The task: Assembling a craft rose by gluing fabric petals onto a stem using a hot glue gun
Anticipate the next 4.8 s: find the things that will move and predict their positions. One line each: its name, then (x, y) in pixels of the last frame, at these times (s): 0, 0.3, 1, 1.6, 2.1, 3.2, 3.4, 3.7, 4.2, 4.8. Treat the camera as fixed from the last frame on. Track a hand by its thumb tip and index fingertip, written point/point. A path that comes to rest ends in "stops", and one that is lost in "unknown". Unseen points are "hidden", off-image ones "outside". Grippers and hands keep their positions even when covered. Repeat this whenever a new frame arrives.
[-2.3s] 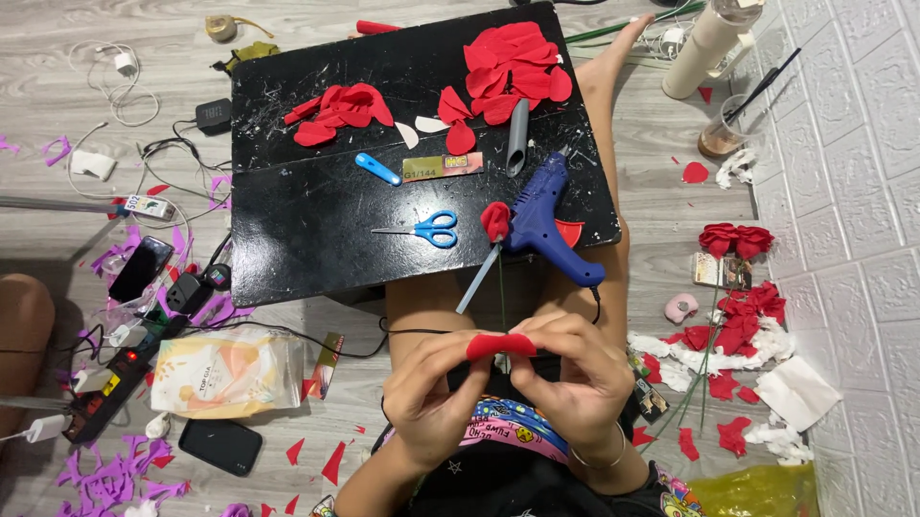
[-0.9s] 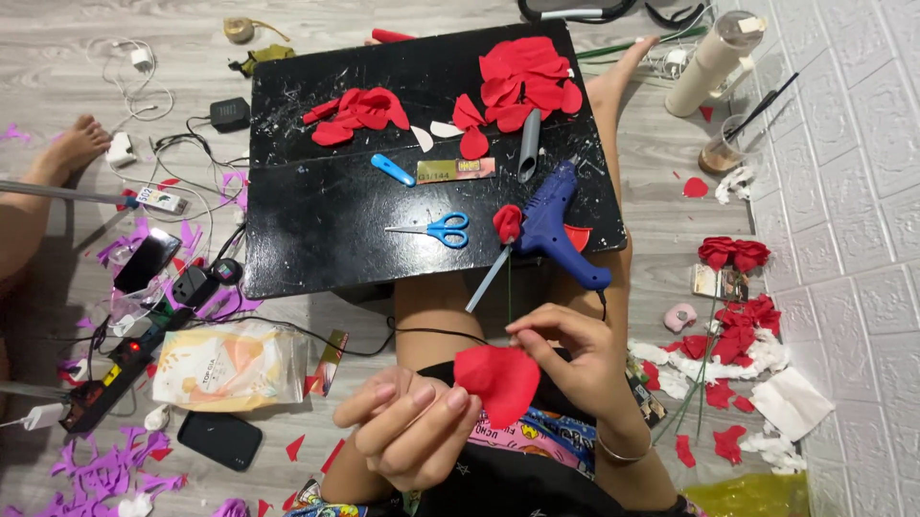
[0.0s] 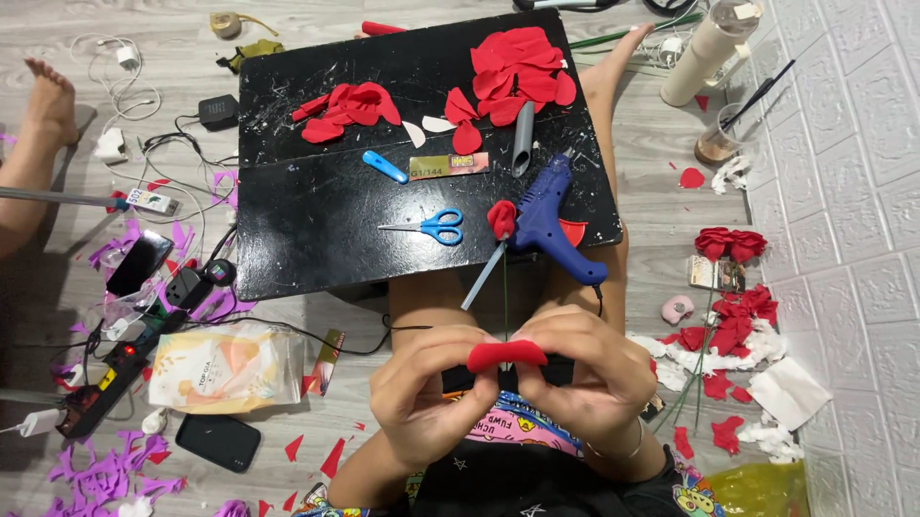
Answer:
red fabric petal: (506, 353) (517, 344) (528, 337) (529, 333) (539, 336) (358, 299) (349, 303) (387, 307) (431, 284) (518, 320)
red fabric rose on green stem: (502, 218) (502, 218) (502, 218) (502, 218) (502, 218) (502, 218) (502, 218) (503, 219) (510, 303) (550, 357)
left hand: (495, 362)/(483, 349) (507, 361)/(494, 345) (509, 350)/(504, 339) (507, 347)/(500, 336) (508, 340)/(507, 329) (357, 313)/(328, 300) (344, 319)/(321, 307) (375, 322)/(366, 306) (426, 312)/(412, 306) (512, 351)/(493, 345)
right hand: (515, 363)/(529, 337) (524, 363)/(537, 345) (536, 345)/(541, 329) (538, 341)/(546, 333) (530, 340)/(540, 322) (527, 258)/(529, 253) (496, 299)/(514, 280) (497, 288)/(493, 282) (502, 338)/(494, 324) (517, 364)/(532, 388)

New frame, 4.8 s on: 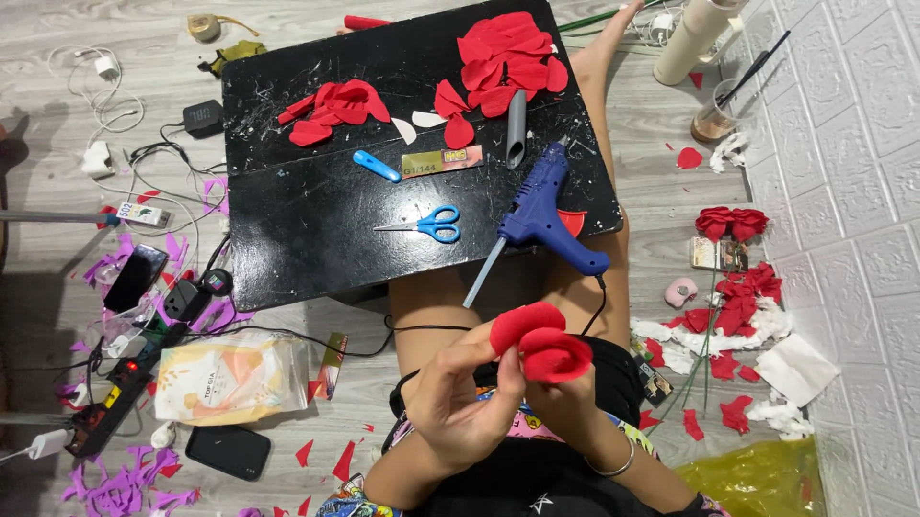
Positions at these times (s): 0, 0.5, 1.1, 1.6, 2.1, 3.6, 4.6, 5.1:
red fabric petal: (520, 323) (553, 370) (560, 382) (566, 391) (534, 367) (528, 430) (537, 396) (554, 381)
red fabric rose on green stem: (555, 356) (578, 391) (574, 406) (591, 415) (565, 390) (591, 464) (581, 423) (597, 406)
left hand: (515, 356)/(495, 351) (529, 382)/(538, 363) (540, 416)/(560, 375) (548, 431)/(557, 384) (560, 403)/(539, 361) (548, 463)/(531, 419) (547, 430)/(526, 406) (535, 415)/(528, 393)
right hand: (521, 362)/(537, 385) (528, 374)/(529, 376) (530, 370)/(504, 366) (535, 399)/(523, 353) (534, 377)/(525, 365) (583, 431)/(574, 409) (561, 446)/(572, 381) (574, 427)/(587, 371)

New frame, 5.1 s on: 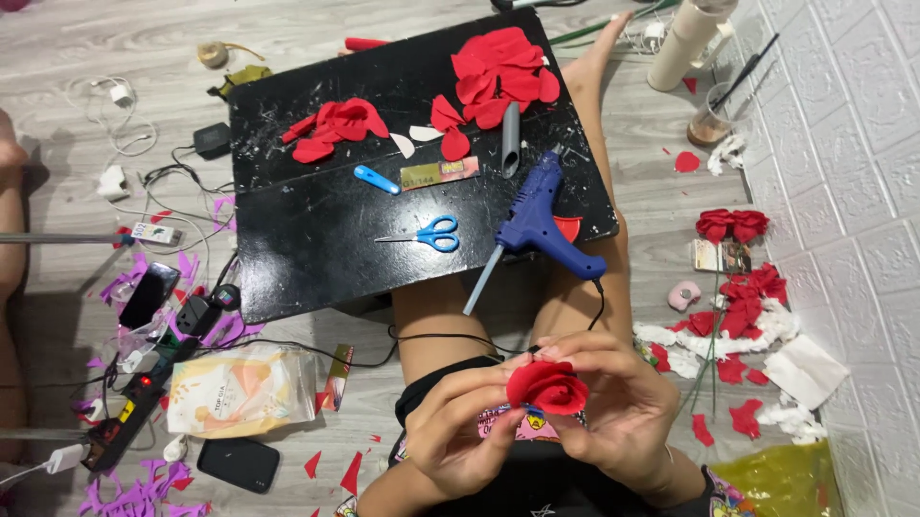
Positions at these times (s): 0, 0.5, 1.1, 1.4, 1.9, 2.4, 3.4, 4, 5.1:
red fabric rose on green stem: (555, 392) (559, 390) (553, 385) (553, 393) (552, 400) (552, 404) (548, 413) (550, 414) (534, 409)
left hand: (517, 412)/(510, 390) (523, 406)/(516, 397) (523, 410)/(517, 394) (523, 410)/(515, 398) (518, 415)/(509, 404) (519, 422)/(509, 413) (516, 422)/(509, 416) (519, 430)/(511, 417) (520, 416)/(494, 410)
right hand: (554, 422)/(567, 367) (545, 400)/(571, 366) (549, 406)/(573, 358) (544, 417)/(560, 359) (543, 417)/(562, 372) (544, 419)/(561, 377) (538, 433)/(568, 385) (533, 435)/(565, 386) (537, 424)/(547, 377)

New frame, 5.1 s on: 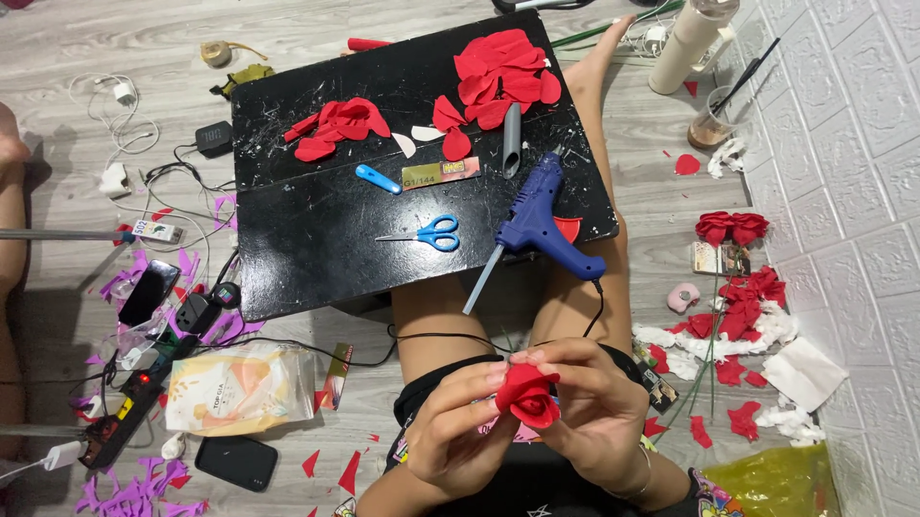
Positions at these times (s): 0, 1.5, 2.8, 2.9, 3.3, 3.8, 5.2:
red fabric petal: (519, 382) (520, 397) (512, 422) (515, 414) (514, 391) (506, 391) (512, 403)
red fabric rose on green stem: (533, 405) (540, 414) (532, 434) (533, 427) (533, 406) (524, 410) (532, 418)
left hand: (519, 412)/(493, 405) (497, 415)/(535, 382) (487, 433)/(525, 404) (487, 433)/(514, 400) (482, 424)/(499, 393) (508, 406)/(495, 387) (494, 433)/(488, 420)
right hand: (536, 420)/(546, 373) (546, 429)/(576, 364) (536, 445)/(547, 408) (529, 444)/(548, 405) (528, 426)/(553, 394) (526, 426)/(547, 395) (535, 437)/(553, 400)

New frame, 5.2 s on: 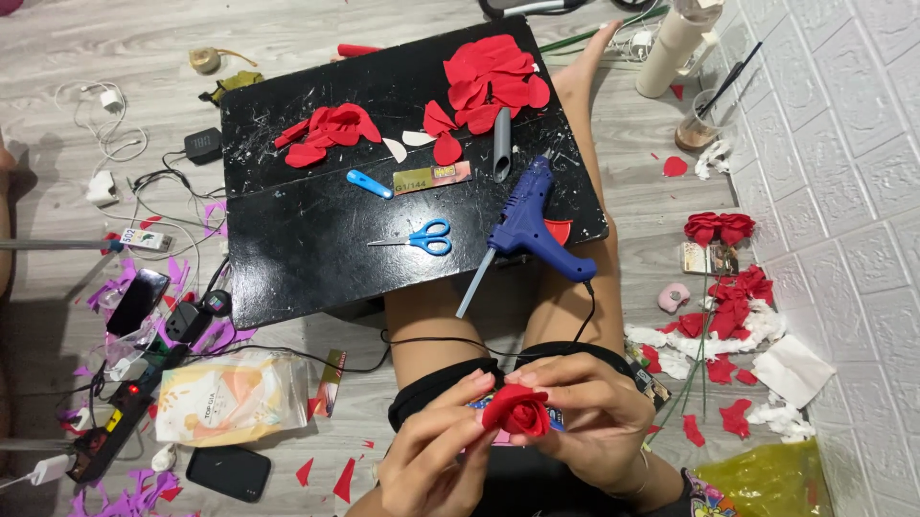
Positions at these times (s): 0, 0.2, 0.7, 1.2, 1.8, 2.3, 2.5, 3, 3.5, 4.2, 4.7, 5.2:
red fabric petal: (505, 402) (508, 398) (511, 394) (510, 406) (504, 388) (493, 368) (490, 369) (496, 374) stops
red fabric rose on green stem: (525, 416) (527, 412) (530, 407) (524, 427) (513, 409) (504, 384) (500, 382) (503, 391) (503, 385) (507, 390) stops
left hand: (488, 432)/(481, 420) (494, 429)/(489, 417) (500, 433)/(495, 413) (501, 440)/(498, 430) (507, 420)/(483, 409) (502, 411)/(476, 381) (496, 399)/(475, 377) (498, 409)/(480, 385) (499, 402)/(479, 369) (501, 409)/(485, 372) stops
right hand: (528, 436)/(545, 399) (518, 435)/(544, 395) (523, 428)/(550, 391) (531, 438)/(542, 406) (518, 424)/(533, 393) (530, 398)/(530, 385) (531, 400)/(528, 383) (526, 403)/(540, 366) (522, 401)/(525, 378) (530, 405)/(528, 373) (541, 397)/(527, 370) (535, 400)/(541, 376)

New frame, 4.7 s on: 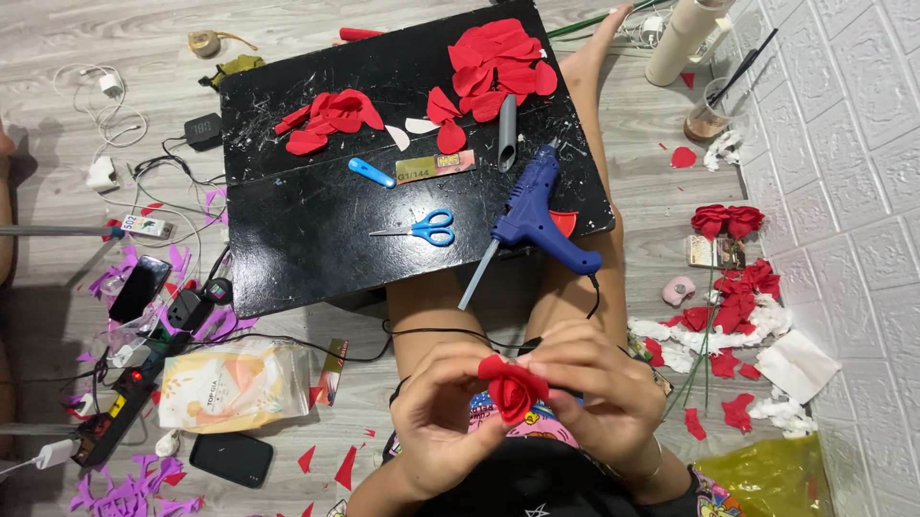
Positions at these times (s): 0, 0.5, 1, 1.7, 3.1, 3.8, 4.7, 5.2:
red fabric petal: (506, 371) (508, 369) (512, 372) (512, 367) (510, 364) (501, 331) (372, 276) (423, 279)
red fabric rose on green stem: (513, 392) (513, 392) (514, 392) (515, 390) (517, 386) (504, 348) (375, 294) (426, 298)
blue hot glue gun: (529, 213) (529, 213) (529, 213) (529, 213) (529, 213) (529, 213) (591, 209) (629, 239)
left hand: (505, 417)/(491, 366) (510, 413)/(493, 364) (510, 415)/(487, 371) (513, 411)/(486, 369) (520, 399)/(493, 361) (500, 375)/(476, 341) (372, 319)/(355, 286) (421, 331)/(406, 295)
right hand: (548, 397)/(534, 370) (541, 400)/(548, 376) (540, 398)/(542, 376) (530, 405)/(542, 366) (536, 404)/(541, 383) (538, 383)/(548, 344) (568, 245)/(574, 221) (613, 281)/(597, 263)

